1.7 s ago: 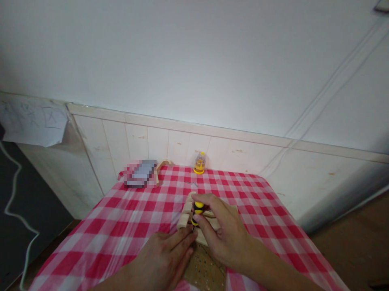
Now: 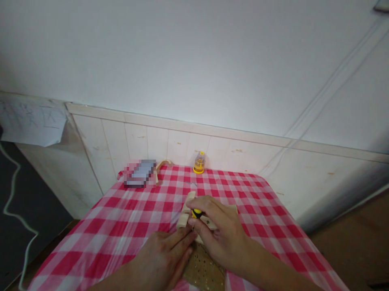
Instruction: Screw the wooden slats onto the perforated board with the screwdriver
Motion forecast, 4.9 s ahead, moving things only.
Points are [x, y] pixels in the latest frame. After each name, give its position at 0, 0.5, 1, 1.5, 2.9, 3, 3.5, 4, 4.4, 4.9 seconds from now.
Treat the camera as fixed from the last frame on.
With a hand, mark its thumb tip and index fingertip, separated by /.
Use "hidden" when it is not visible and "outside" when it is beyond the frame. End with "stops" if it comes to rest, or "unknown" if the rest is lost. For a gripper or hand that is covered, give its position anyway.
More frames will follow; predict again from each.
right hand: [197, 218]/[187, 211] [195, 218]/[188, 210] [192, 216]/[189, 204] [196, 215]/[188, 202] [198, 215]/[187, 202] [199, 215]/[188, 202] [201, 218]/[187, 200] [199, 216]/[188, 199] [197, 217]/[188, 203] [197, 216]/[187, 199]

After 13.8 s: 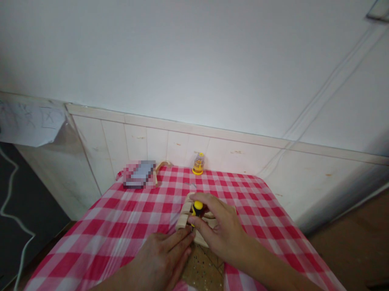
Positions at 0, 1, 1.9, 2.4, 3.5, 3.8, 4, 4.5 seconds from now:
right hand: [194, 217]/[190, 200] [197, 218]/[190, 209] [195, 217]/[193, 210] [198, 217]/[191, 206] [195, 217]/[192, 207] [196, 216]/[192, 201] [196, 215]/[191, 202] [197, 217]/[190, 205]

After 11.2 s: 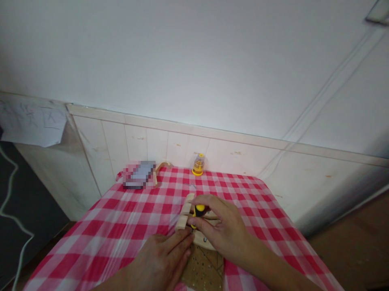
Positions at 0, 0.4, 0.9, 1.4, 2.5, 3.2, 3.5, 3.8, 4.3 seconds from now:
yellow and black screwdriver: [198, 213] [198, 213] [204, 206] [222, 206] [217, 216] [218, 221] [218, 221] [218, 220] [221, 222]
left hand: [185, 251]/[196, 240] [186, 250]/[196, 239] [186, 251]/[196, 241] [188, 262]/[195, 258] [205, 258]/[210, 244] stops
right hand: [193, 217]/[191, 208] [192, 218]/[190, 204] [201, 206]/[197, 191] [219, 202]/[221, 187] [218, 216]/[219, 203] [222, 224]/[218, 208] [220, 222]/[219, 207] [216, 221]/[219, 207] [227, 219]/[224, 208]

